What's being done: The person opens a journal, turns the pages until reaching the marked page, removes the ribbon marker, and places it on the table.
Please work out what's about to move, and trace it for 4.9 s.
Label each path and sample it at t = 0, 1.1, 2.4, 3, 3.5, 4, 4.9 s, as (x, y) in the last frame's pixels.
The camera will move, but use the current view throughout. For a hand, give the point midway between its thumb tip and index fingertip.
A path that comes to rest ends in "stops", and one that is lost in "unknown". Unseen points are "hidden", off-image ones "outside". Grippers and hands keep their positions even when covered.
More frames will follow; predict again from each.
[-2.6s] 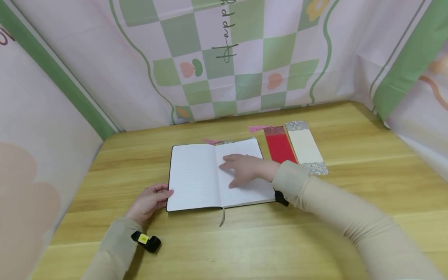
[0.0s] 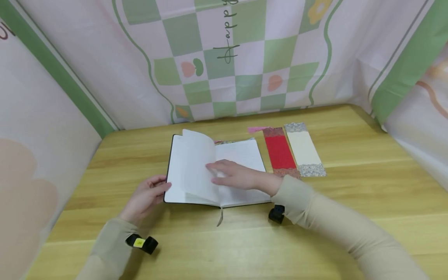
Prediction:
left hand: (181, 182) (180, 190) stops
right hand: (219, 173) (214, 184) (246, 152) (247, 155) (252, 146) (251, 134) (218, 169)

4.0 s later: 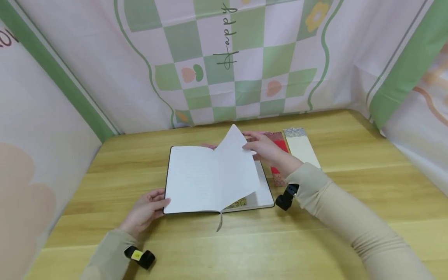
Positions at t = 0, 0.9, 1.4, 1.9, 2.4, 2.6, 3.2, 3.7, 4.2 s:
yellow bookmark with gold patterned ends: (237, 202) (237, 202) (237, 202) (237, 202) (237, 202) (237, 202) (237, 202) (229, 176) (229, 176)
right hand: (250, 139) (217, 173) (212, 188) (211, 195) (216, 173) (234, 153) (246, 153) (243, 154) (244, 160)

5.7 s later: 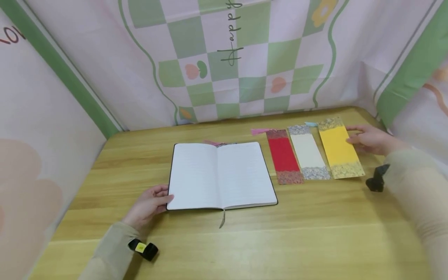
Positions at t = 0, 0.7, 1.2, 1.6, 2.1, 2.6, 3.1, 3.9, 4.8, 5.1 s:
right hand: (355, 134) (353, 137) (331, 136) (291, 149) (256, 158) (250, 155) (251, 155) (259, 146) (233, 156) (225, 173)

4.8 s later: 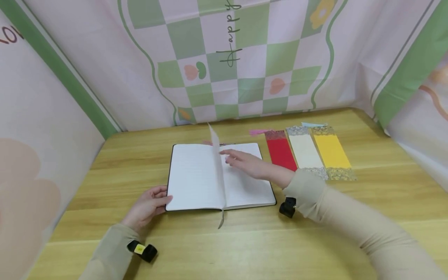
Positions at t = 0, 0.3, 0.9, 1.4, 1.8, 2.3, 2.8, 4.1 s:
left hand: (182, 193) (182, 193) (181, 187) (183, 192) (184, 192) (187, 186) (187, 183) (187, 182)
right hand: (232, 156) (223, 174) (220, 186) (232, 181) (249, 164) (252, 157) (252, 156) (258, 141)

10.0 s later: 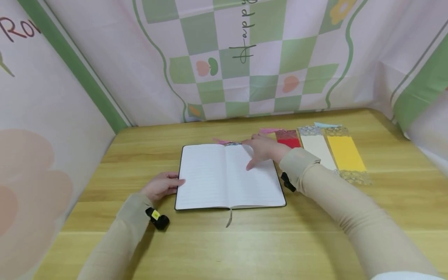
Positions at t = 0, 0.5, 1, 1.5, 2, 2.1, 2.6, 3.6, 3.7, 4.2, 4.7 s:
right hand: (253, 155) (251, 180) (259, 200) (264, 202) (272, 180) (274, 169) (256, 156) (221, 190) (222, 190) (247, 194) (257, 198)

